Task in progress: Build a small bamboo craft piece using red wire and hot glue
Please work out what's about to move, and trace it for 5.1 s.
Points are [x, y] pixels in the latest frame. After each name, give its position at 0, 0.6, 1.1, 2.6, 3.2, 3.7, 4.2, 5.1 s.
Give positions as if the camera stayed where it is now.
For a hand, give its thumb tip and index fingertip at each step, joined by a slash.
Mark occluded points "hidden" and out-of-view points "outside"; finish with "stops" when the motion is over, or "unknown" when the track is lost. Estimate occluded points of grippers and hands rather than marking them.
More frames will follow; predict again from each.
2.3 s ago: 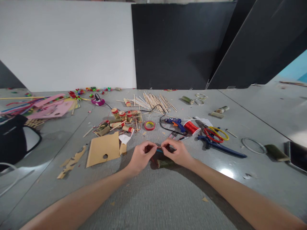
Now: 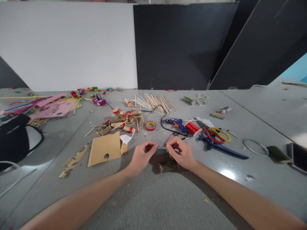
right hand: [167, 146]/[169, 149] [162, 147]/[161, 147] [164, 144]/[164, 148] [164, 149]/[165, 152] [165, 145]/[168, 152] [170, 144]/[165, 129] [170, 143]/[168, 128] [180, 140]/[173, 145]

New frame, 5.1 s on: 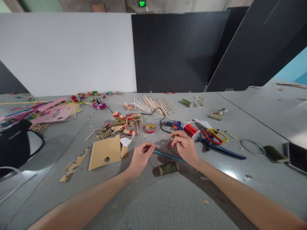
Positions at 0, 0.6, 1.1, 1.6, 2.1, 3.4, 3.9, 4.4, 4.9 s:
short green bamboo tube: [168, 169] [166, 170] [160, 155] [158, 156] [159, 156] [155, 159] [155, 156] [155, 157] [153, 156]
thin red wire: [162, 146] [153, 146] [154, 153] hidden hidden hidden hidden hidden hidden
left hand: [155, 146]/[155, 148] [152, 144]/[152, 146] [152, 149]/[153, 150] [151, 150]/[152, 149] [154, 150]/[155, 151] [154, 149]/[155, 151] [151, 148]/[153, 151] [152, 149]/[153, 153] [149, 147]/[151, 151]
right hand: [178, 141]/[172, 147] [163, 177]/[163, 163] [159, 159]/[158, 154] [158, 162]/[157, 157] [160, 160]/[160, 157] [155, 166]/[153, 159] [157, 163]/[154, 156] [157, 164]/[158, 161] [157, 160]/[157, 158]

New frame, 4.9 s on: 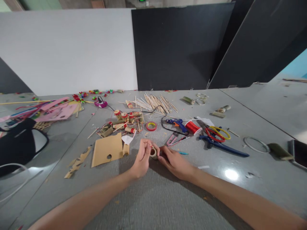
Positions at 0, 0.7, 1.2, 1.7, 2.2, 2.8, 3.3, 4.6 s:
right hand: [159, 157]/[159, 156] [158, 158]/[159, 158] [163, 154]/[160, 148] [164, 158]/[156, 146] [163, 158]/[156, 146] [163, 158]/[156, 145] [164, 157]/[157, 143] [163, 154]/[164, 156]

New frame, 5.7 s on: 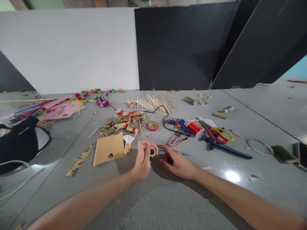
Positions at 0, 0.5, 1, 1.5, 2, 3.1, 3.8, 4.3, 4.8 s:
short green bamboo tube: [153, 152] [155, 157] [158, 162] [158, 162] [158, 163] [159, 164] [159, 165] [160, 168] [160, 170]
left hand: [149, 145]/[152, 148] [152, 153]/[156, 157] [155, 159]/[156, 164] [155, 160]/[157, 163] [155, 160]/[159, 163] [164, 176]/[160, 162] [163, 170]/[160, 168] [164, 174]/[161, 173] [167, 185]/[163, 173]
right hand: [161, 161]/[157, 150] [161, 160]/[162, 161] [161, 158]/[161, 162] [161, 159]/[161, 162] [161, 159]/[161, 162] [162, 158]/[162, 161] [162, 159]/[161, 161] [162, 157]/[161, 159] [164, 152]/[164, 155]

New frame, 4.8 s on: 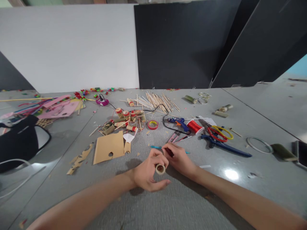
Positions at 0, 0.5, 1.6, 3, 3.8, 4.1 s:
short green bamboo tube: [160, 169] [159, 167] [158, 162] [163, 152] [164, 156] [165, 156]
thin red wire: hidden [166, 146] [170, 141] [175, 138] stops
left hand: [167, 183]/[163, 171] [162, 173]/[160, 169] [164, 165]/[160, 162] [166, 157]/[166, 150] [167, 163]/[173, 148] [166, 163]/[171, 153]
right hand: [164, 150]/[164, 153] [168, 146]/[166, 147] [172, 139]/[172, 141] [182, 131]/[180, 133] [181, 131]/[179, 133] [179, 132]/[178, 133]

